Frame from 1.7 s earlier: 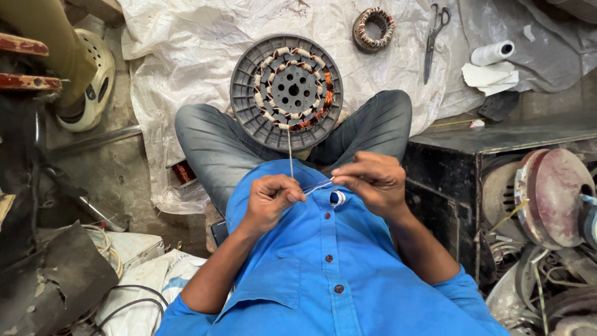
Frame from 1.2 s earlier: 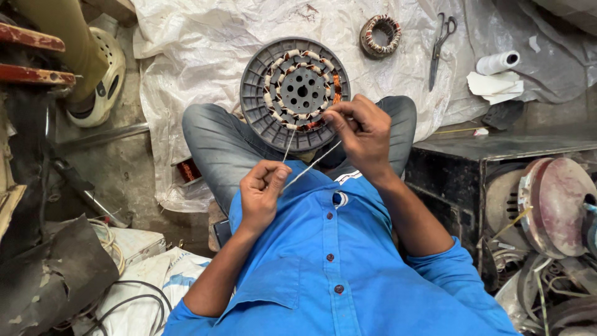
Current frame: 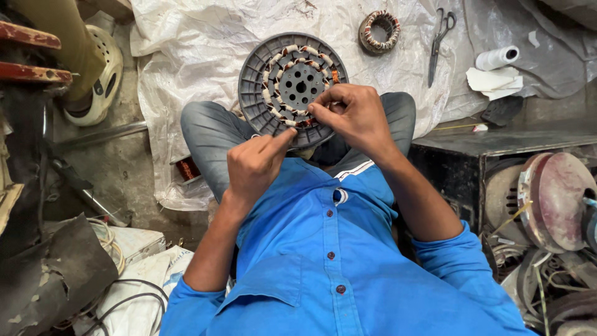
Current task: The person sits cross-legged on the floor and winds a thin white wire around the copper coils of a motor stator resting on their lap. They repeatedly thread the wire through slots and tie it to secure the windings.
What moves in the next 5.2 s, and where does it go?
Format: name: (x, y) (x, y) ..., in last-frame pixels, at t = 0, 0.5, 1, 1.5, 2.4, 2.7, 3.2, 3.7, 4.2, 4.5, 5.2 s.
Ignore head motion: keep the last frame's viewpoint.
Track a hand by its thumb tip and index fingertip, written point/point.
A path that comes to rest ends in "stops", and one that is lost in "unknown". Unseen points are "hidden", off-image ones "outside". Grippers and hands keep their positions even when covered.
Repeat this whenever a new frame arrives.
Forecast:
thin white binding thread: (256, 136) (286, 136) (292, 160) (296, 150) (302, 166) (318, 182) (297, 156) (303, 156) (297, 160) (297, 162) (308, 158)
left hand: (289, 141)/(294, 130) (293, 155)/(295, 149) (292, 192)/(297, 190) (297, 187)/(303, 170) (314, 191)/(312, 181) (343, 237)/(341, 226) (283, 133)/(285, 119) (295, 129)/(298, 118) (289, 130)/(298, 118) (292, 129)/(296, 116) (295, 129)/(297, 118)
right hand: (312, 107)/(317, 106) (308, 114)/(310, 100) (298, 163)/(298, 152) (321, 192)/(324, 187) (393, 156)/(387, 151) (315, 160)/(309, 159) (301, 174)/(295, 167) (311, 176)/(305, 170) (302, 182)/(293, 176) (301, 187)/(293, 179) (318, 180)/(309, 173)

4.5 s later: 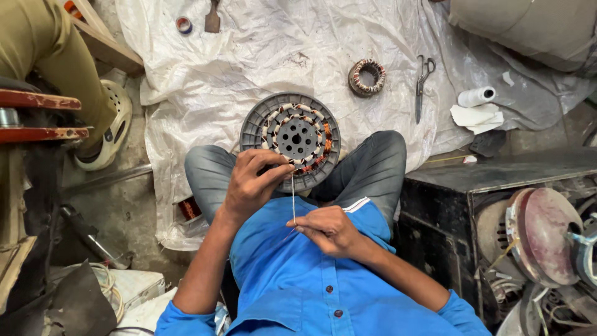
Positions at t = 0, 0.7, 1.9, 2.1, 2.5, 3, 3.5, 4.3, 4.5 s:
thin white binding thread: (294, 207) (304, 203) (299, 208) (301, 212) (287, 185) (295, 203) (297, 204) (288, 191) (284, 195)
left hand: (288, 178)/(291, 167) (290, 177)/(292, 168) (287, 180)/(285, 171) (293, 184)/(291, 175) (307, 217)/(312, 207) (308, 214)/(302, 207) (303, 204)/(302, 209) (286, 198)/(285, 198) (281, 197)/(278, 197)
right hand: (298, 231)/(290, 223) (314, 224)/(305, 218) (307, 228)/(297, 222) (311, 234)/(301, 226) (344, 193)/(339, 183) (319, 215)/(318, 205) (321, 189)/(324, 185) (316, 147)/(321, 145) (311, 146)/(314, 145)

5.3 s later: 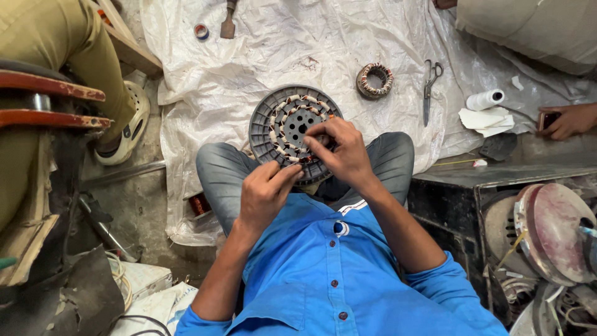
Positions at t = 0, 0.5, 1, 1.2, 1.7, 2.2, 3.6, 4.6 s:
thin white binding thread: (294, 163) (300, 192) (286, 196) (287, 187) (305, 181) (304, 173) (312, 197) (313, 190)
left hand: (299, 175)/(297, 166) (292, 206)/(292, 206) (293, 218)/(295, 214) (291, 207)/(296, 206) (313, 205)/(318, 195) (309, 189)/(307, 179) (301, 163)/(301, 154) (298, 167)/(296, 155)
right hand: (306, 141)/(308, 135) (314, 229)/(306, 222) (304, 214)/(299, 193) (302, 197)/(299, 192) (321, 190)/(321, 176) (315, 218)/(320, 212) (319, 215)/(317, 210) (339, 205)/(328, 208)

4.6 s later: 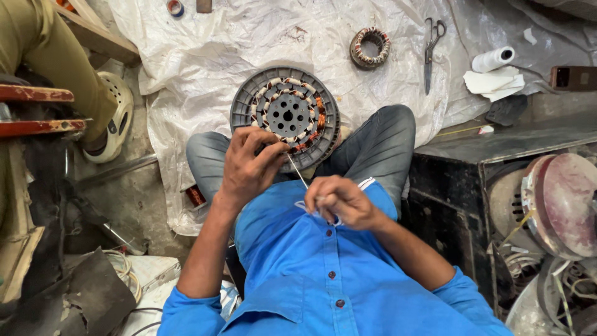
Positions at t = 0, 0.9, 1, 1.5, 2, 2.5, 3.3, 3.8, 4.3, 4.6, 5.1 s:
thin white binding thread: (304, 183) (322, 197) (324, 196) (286, 182) (293, 184) (295, 193) (289, 175) (291, 177) (291, 175) (291, 169) (316, 175)
left hand: (288, 159)/(285, 147) (314, 198)/(316, 191) (315, 203)/(317, 194) (315, 198)/(308, 188) (311, 196)/(306, 199) (314, 194)/(303, 182) (316, 189)/(315, 186) (318, 188)/(317, 185) (315, 186)/(316, 184) (313, 180)/(313, 180) (313, 181)/(313, 181)
right hand: (332, 198)/(322, 201) (344, 200)/(350, 202) (384, 167)/(382, 175) (321, 204)/(320, 197) (338, 194)/(339, 186) (341, 172)/(344, 169) (299, 157)/(300, 151) (307, 148)/(307, 140) (327, 187)/(326, 177) (321, 165)/(322, 160) (306, 129)/(304, 123)

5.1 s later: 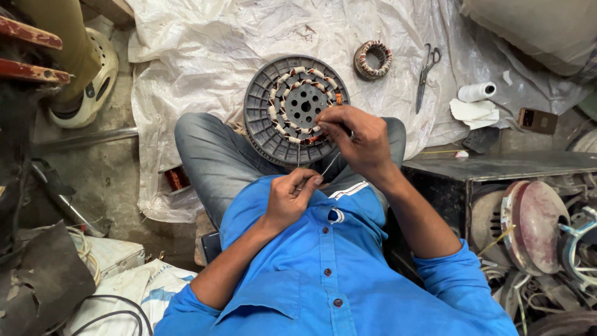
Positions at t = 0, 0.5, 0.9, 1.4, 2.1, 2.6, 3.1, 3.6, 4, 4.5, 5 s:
thin white binding thread: (325, 172) (323, 169) (322, 164) (321, 166) (300, 171) (304, 165) (322, 172) (322, 166) (330, 162) (298, 154) (307, 148)
left hand: (318, 178)/(317, 178) (320, 180)/(316, 177) (320, 177)/(316, 173) (320, 178)/(316, 174) (325, 190)/(326, 186) (317, 182)/(319, 185) (318, 181)/(322, 182) (316, 179)/(318, 179) (319, 175)/(319, 173) (303, 169)/(307, 158) (301, 168)/(313, 156)
right hand: (323, 124)/(323, 118) (319, 120)/(318, 113) (313, 118)/(312, 115) (302, 121)/(303, 116) (337, 182)/(337, 174) (340, 150)/(343, 146) (317, 128)/(320, 124) (316, 118)/(315, 112) (318, 122)/(319, 113) (310, 142)/(311, 133) (307, 139)/(308, 131)

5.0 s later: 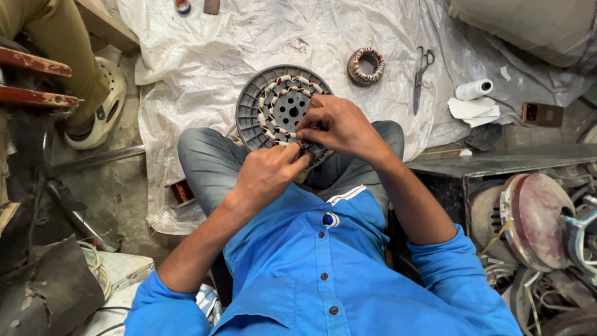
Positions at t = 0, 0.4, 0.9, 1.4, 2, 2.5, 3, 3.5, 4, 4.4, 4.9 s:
thin white binding thread: (300, 147) (294, 138) (295, 165) (295, 185) (282, 171) (303, 191) (309, 187) (315, 201) (309, 206) stops
left hand: (296, 166)/(307, 155) (296, 162)/(296, 154) (302, 182)/(303, 176) (306, 212)/(309, 211) (284, 180)/(297, 181) (302, 186)/(304, 168) (321, 227)/(325, 217) (332, 259)/(339, 249) (297, 156)/(294, 146) (298, 153)/(293, 147) (297, 150)/(292, 145)
right hand: (300, 138)/(300, 130) (299, 138)/(300, 129) (310, 175)/(305, 151) (317, 175)/(305, 162) (306, 176)/(306, 172) (331, 244)/(326, 244) (333, 182)/(327, 182) (307, 181)/(304, 174) (303, 182)/(300, 179) stops

